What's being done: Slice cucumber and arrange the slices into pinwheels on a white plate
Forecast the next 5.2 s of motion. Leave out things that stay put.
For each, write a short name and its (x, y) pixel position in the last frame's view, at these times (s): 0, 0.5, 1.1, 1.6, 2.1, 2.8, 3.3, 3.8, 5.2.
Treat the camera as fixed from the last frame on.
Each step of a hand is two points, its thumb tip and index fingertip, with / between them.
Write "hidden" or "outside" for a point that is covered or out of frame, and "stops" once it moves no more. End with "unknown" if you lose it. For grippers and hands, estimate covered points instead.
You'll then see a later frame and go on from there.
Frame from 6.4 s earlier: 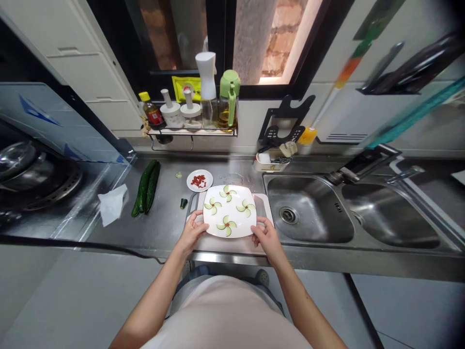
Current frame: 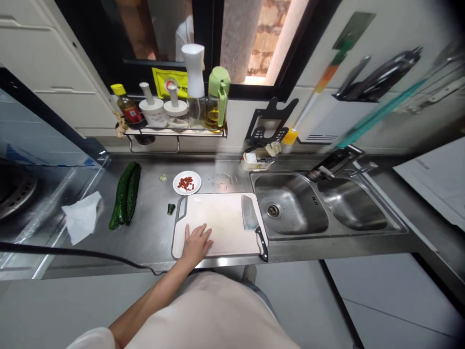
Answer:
empty white square plate: hidden hidden (383, 305) (293, 227) (250, 198) (225, 183) (222, 182) stops
left hand: (210, 240)/(212, 230) (210, 241)/(211, 231) (213, 238)/(212, 231) (239, 235)/(239, 231) (238, 212)/(233, 209) (213, 193)/(211, 192) (211, 192)/(209, 189) stops

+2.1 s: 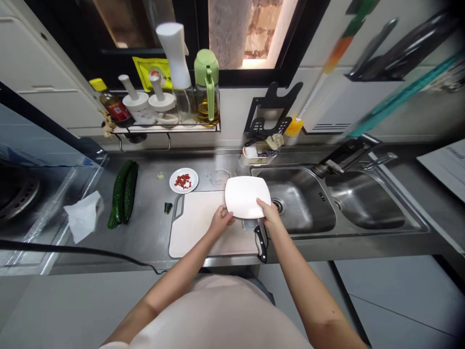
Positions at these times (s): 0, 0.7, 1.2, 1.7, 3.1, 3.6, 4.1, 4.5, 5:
empty white square plate: (248, 197) (222, 181) (220, 179) stops
left hand: (234, 211)/(231, 208) (211, 191)/(208, 189) (209, 190)/(207, 187) stops
right hand: (255, 199)/(258, 197) (233, 188)/(235, 184) (231, 185)/(233, 181) (232, 185)/(234, 181) (230, 185)/(235, 183) (231, 185)/(235, 184) (238, 188)/(240, 185) (253, 215)/(255, 213) (252, 229)/(258, 222)

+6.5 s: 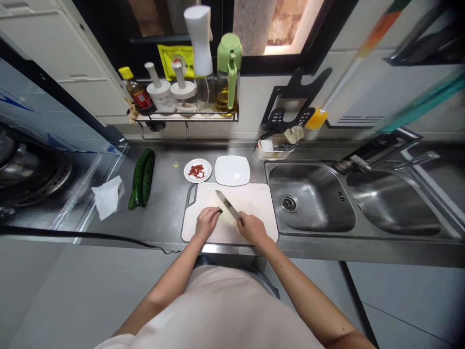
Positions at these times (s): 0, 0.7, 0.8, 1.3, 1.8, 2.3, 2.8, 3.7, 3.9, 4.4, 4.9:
kitchen knife with black handle: (234, 212) (230, 216) (230, 216) (232, 219) (236, 224) (233, 219) (230, 218) (228, 216) (227, 215) (227, 216) (235, 225)
right hand: (240, 220)/(240, 219) (236, 222)/(236, 223) (236, 223)/(236, 224) (238, 227)/(238, 227) (243, 231)/(241, 232) (239, 227)/(237, 226) (236, 225)/(234, 224) (235, 223)/(232, 222) (233, 221)/(231, 221) (234, 222)/(231, 221) (242, 233)/(240, 232)

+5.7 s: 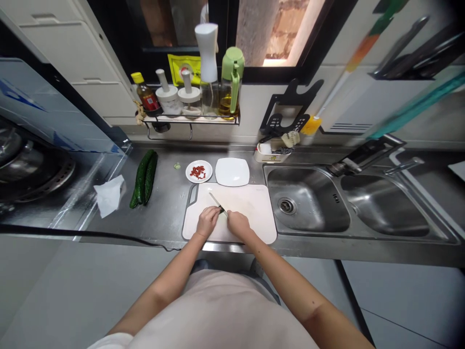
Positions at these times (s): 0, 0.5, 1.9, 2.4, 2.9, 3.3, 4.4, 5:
kitchen knife with black handle: (225, 211) (234, 222) (245, 218) (246, 216) (252, 218) (251, 217) (244, 220) (244, 221)
round cucumber slice: hidden hidden (234, 209) (219, 201) (207, 194) (205, 189) stops
left hand: (218, 212)/(222, 210) (218, 212)/(222, 210) (234, 219)/(234, 206) (235, 219)/(237, 216) (206, 194)/(206, 194) (202, 189)/(203, 187) (216, 210)/(216, 207) (220, 213)/(219, 209)
right hand: (231, 218)/(228, 217) (241, 230)/(238, 228) (247, 225)/(247, 221) (249, 224)/(249, 218) (256, 225)/(255, 221) (255, 224)/(254, 221) (248, 223)/(247, 219) (247, 224)/(247, 220)

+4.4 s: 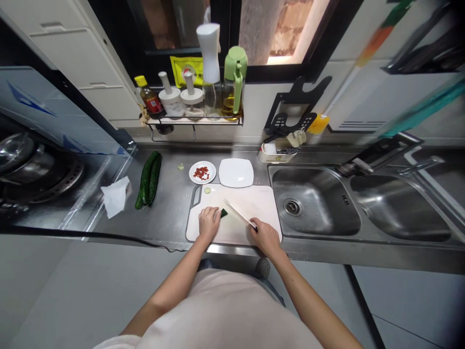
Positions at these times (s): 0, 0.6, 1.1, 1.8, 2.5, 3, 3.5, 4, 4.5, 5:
kitchen knife with black handle: (248, 222) (248, 223) (245, 222) (236, 221) (236, 225) (237, 225) (233, 220) (237, 225) (232, 220) (237, 225)
right hand: (252, 225)/(251, 221) (251, 226)/(251, 222) (248, 226)/(247, 225) (241, 228)/(241, 229) (244, 233)/(242, 233) (244, 232)/(243, 233) (239, 227)/(237, 227) (244, 234)/(242, 234) (239, 226)/(237, 226) (243, 232)/(241, 232)

